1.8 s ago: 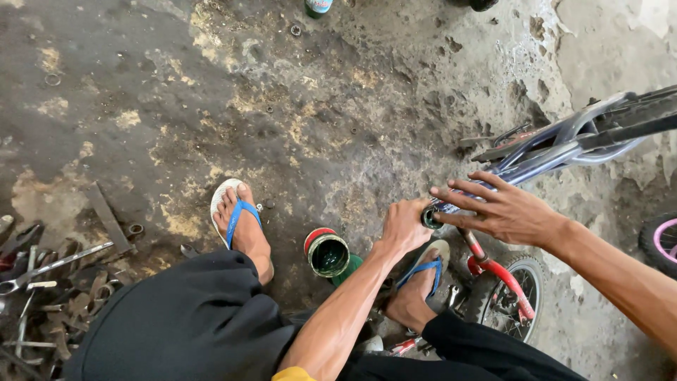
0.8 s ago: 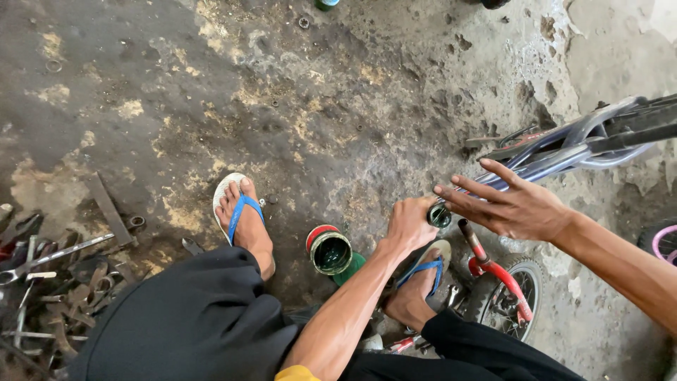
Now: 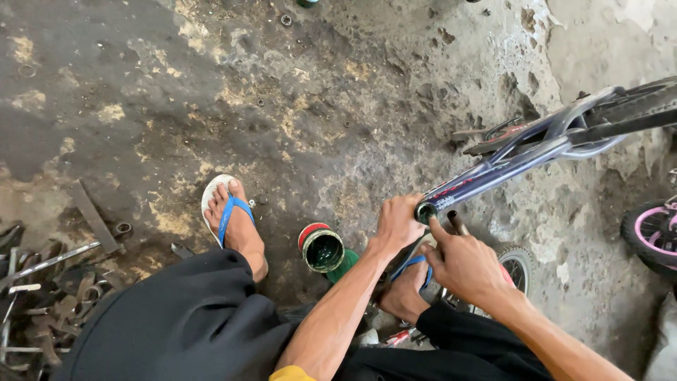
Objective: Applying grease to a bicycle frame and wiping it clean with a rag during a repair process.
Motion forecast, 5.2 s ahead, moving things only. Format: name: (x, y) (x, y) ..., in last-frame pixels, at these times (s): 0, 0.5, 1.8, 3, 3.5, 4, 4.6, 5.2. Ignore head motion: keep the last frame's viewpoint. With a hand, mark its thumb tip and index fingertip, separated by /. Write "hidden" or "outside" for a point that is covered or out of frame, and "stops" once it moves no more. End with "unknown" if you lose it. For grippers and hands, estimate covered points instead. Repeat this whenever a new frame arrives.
blue bicycle frame: (547, 147) (548, 154) (545, 147) (549, 149) (553, 149) (543, 160) (512, 173) (511, 174)
left hand: (419, 221)/(423, 211) (422, 220)/(422, 213) (418, 215)/(420, 207) (420, 214)/(424, 204) (424, 210)/(429, 198) (417, 221)/(422, 208) (419, 228)/(424, 218) (418, 227)/(424, 216)
right hand: (424, 249)/(427, 225) (404, 194)/(403, 200) (473, 215)/(444, 204) (388, 238)/(404, 221) (436, 166)/(440, 167) (381, 283)/(377, 271) (315, 282)/(318, 261) (312, 278)/(313, 266)

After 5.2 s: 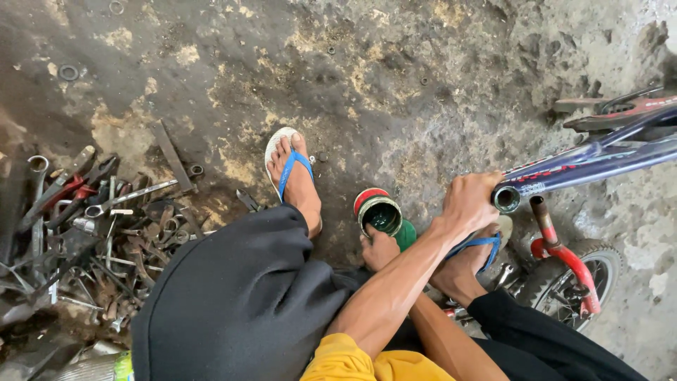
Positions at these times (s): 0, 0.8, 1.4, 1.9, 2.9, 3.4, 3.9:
blue bicycle frame: (640, 152) (629, 155) (631, 157) (651, 152) outside outside outside
left hand: (490, 202)/(500, 190) (483, 204)/(498, 187) (486, 204)/(499, 190) (491, 201)/(501, 189) (490, 193)/(501, 190) (475, 197)/(499, 171) (477, 199)/(501, 177)
right hand: (360, 236)/(363, 224) (363, 240)/(368, 218) (351, 244)/(363, 227) (380, 240)/(387, 217) (571, 211)/(508, 195) (587, 201)/(505, 189) (558, 178)/(506, 188)

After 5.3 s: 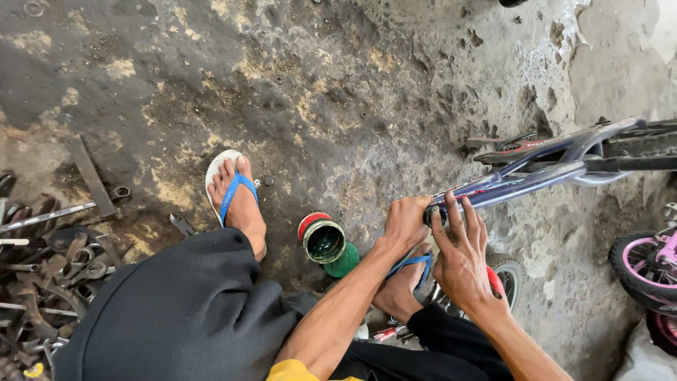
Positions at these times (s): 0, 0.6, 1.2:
right hand: (449, 246)/(431, 214) (476, 243)/(442, 220) (465, 240)/(437, 223)

